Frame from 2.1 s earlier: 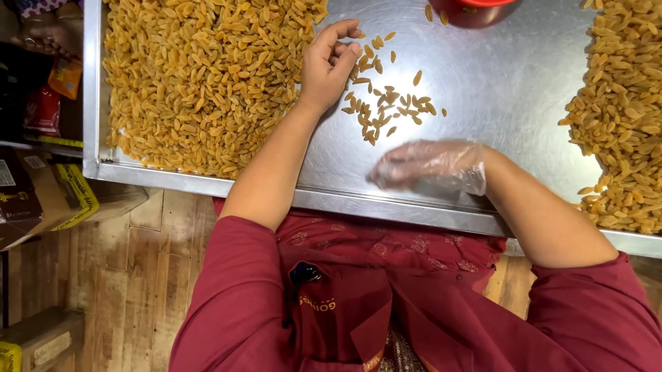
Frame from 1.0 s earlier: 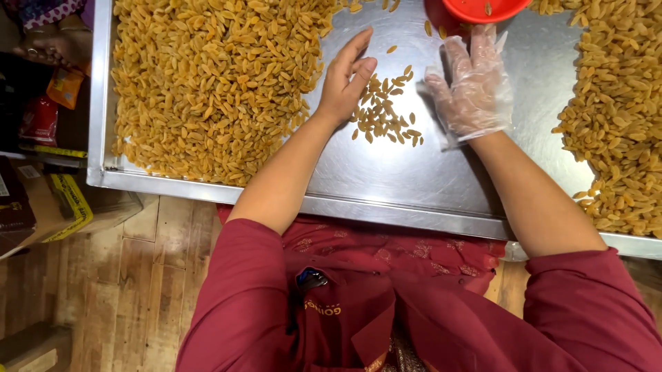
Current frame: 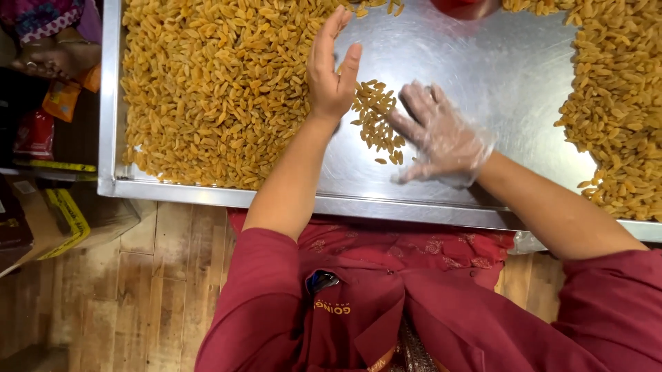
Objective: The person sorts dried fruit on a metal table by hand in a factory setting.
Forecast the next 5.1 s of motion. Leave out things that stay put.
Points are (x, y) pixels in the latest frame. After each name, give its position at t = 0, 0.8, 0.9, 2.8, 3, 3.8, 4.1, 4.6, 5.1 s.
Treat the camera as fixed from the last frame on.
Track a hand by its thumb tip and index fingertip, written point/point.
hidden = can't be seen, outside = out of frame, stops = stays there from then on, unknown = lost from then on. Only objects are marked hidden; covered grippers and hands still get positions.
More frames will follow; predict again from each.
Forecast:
handful of golden raisins: hidden hidden hidden hidden (491, 92) (434, 120) (418, 117) (411, 103) (414, 99)
left hand: (358, 47)/(343, 11) (432, 109)/(415, 59) (433, 110)/(420, 61) (351, 37)/(312, 1) (352, 38)/(317, 2) (420, 153)/(432, 109) (385, 85)/(393, 76) (366, 68)/(380, 43) (372, 70)/(376, 46)
right hand: (398, 181)/(385, 105) (287, 171)/(274, 133) (311, 140)/(306, 102) unknown

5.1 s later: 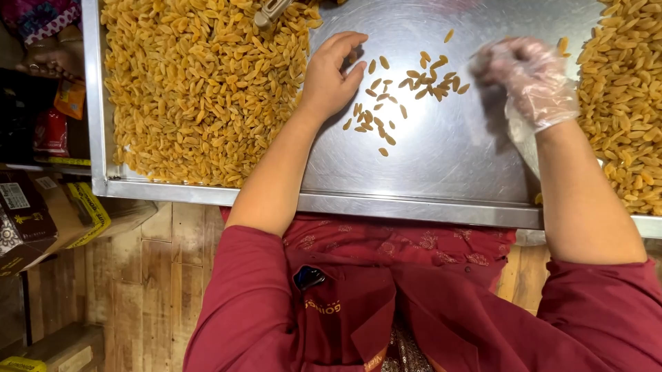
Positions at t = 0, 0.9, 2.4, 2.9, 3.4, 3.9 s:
handful of golden raisins: (408, 93) (404, 96) (347, 131) (347, 131) (353, 119) hidden
left hand: (363, 65)/(365, 38) (407, 141)/(417, 94) (333, 44)/(337, 20) (339, 44)/(342, 21) (357, 51)/(361, 28) (364, 53)/(367, 28)
right hand: (480, 68)/(476, 66) (484, 64)/(477, 57) (406, 125)/(404, 70) (419, 171)/(413, 93) (374, 95)/(421, 35) (294, 147)/(284, 102)

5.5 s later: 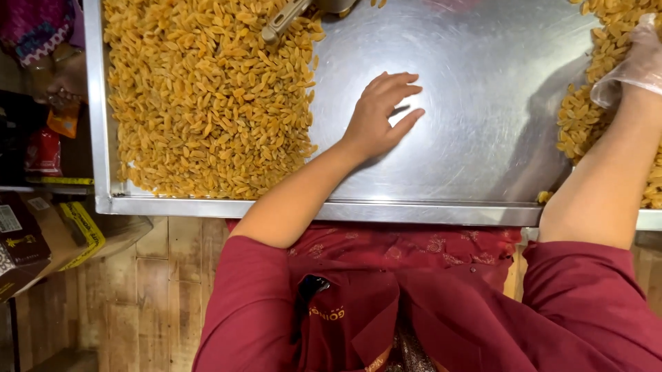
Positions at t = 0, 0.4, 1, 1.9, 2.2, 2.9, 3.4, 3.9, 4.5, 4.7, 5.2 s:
handful of golden raisins: hidden (615, 20) (410, 114) (397, 124) (384, 129) (410, 109) (388, 116) (380, 119) (358, 132) (360, 145) (358, 147)
left hand: (418, 110)/(417, 90) (361, 64)/(360, 54) (363, 68)/(357, 50) (359, 71)/(360, 52) (349, 66)/(349, 47) (360, 78)/(364, 71) (347, 61)/(347, 53) (343, 57)/(342, 50) (336, 51)/(332, 42) (335, 51)/(332, 40) (356, 54)/(353, 41)
right hand: (643, 26)/(636, 42) (585, 34)/(596, 21) (526, 23)/(515, 25) (417, 162)/(404, 103) (400, 134)/(408, 133) (469, 49)/(468, 38) (410, 103)/(407, 93) (438, 65)/(479, 12) (348, 151)/(336, 89) (393, 190)/(377, 116) (361, 194)/(353, 120)

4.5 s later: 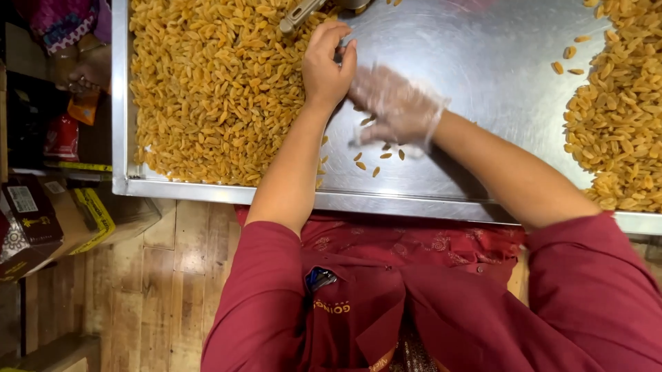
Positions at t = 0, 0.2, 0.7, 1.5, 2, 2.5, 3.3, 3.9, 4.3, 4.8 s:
handful of golden raisins: (370, 124) (372, 138) (370, 140) hidden hidden hidden hidden hidden hidden hidden
handful of golden raisins: hidden hidden hidden hidden hidden hidden (431, 101) (430, 103) (413, 102) (427, 93)
left hand: (351, 41)/(348, 31) (351, 41)/(348, 30) (373, 44)/(371, 30) (379, 58)/(380, 47) (382, 62)/(383, 50) (382, 62)/(383, 52) (378, 68)/(375, 50) (383, 86)/(387, 80) (362, 64)/(373, 48) (369, 70)/(374, 52)
right hand: (360, 143)/(350, 80) (406, 183)/(391, 109) (372, 187)/(366, 111) (465, 80)/(507, 26) (646, 85)/(652, 76) unknown

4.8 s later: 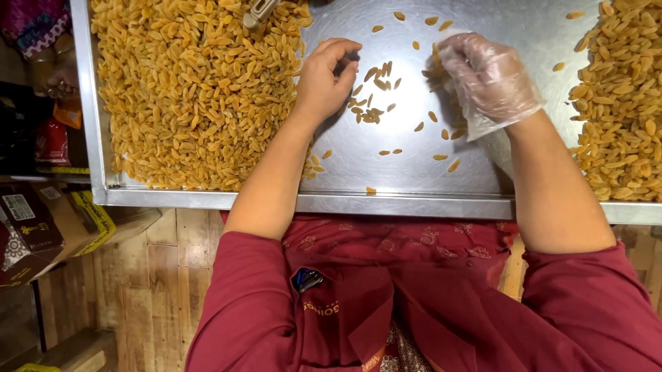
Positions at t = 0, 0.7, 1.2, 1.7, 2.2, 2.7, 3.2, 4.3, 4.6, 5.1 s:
handful of golden raisins: (416, 87) (423, 93) (406, 88) (400, 78) (400, 78) (411, 74) (397, 74) (404, 71) (402, 72) (365, 89)
left hand: (354, 64)/(358, 45) (359, 80)/(367, 73) (348, 66)/(362, 51) (350, 67)/(362, 52) (351, 68)/(361, 51) (390, 126)/(397, 81) (334, 60)/(348, 52) (338, 38)/(341, 25) (350, 44)/(353, 28) (340, 41)/(341, 26)
right hand: (444, 58)/(438, 53) (505, 34)/(512, 28) (450, 67)/(441, 73) (410, 165)/(413, 172) (374, 199)/(362, 194) (475, 35)/(474, 44) (426, 59)/(429, 39) (446, 114)/(468, 41) (409, 184)/(413, 105) (349, 108)/(358, 32)

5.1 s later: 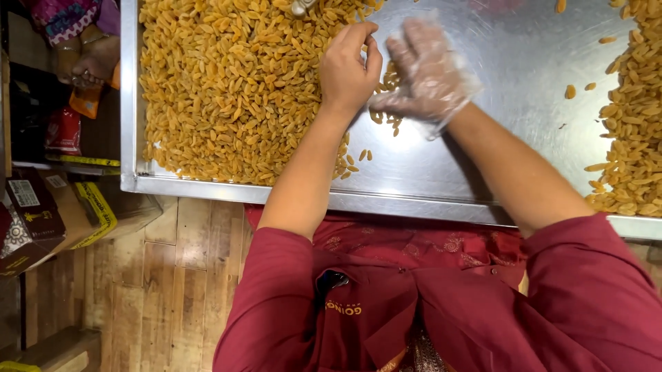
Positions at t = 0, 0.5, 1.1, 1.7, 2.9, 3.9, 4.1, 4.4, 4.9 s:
handful of golden raisins: (389, 91) (356, 91) (352, 81) hidden hidden hidden hidden hidden hidden
left hand: (373, 41)/(375, 27) (425, 87)/(425, 50) (361, 138)/(375, 109) (327, 59)/(337, 38) (291, 18)/(302, 0) (388, 50)/(365, 9) (379, 41)/(367, 16) (391, 46)/(387, 28) (393, 47)/(390, 33)
right hand: (374, 107)/(387, 35) (422, 75)/(436, 34) (460, 64)/(467, 29) (448, 67)/(457, 44) (443, 57)/(451, 42) outside unknown

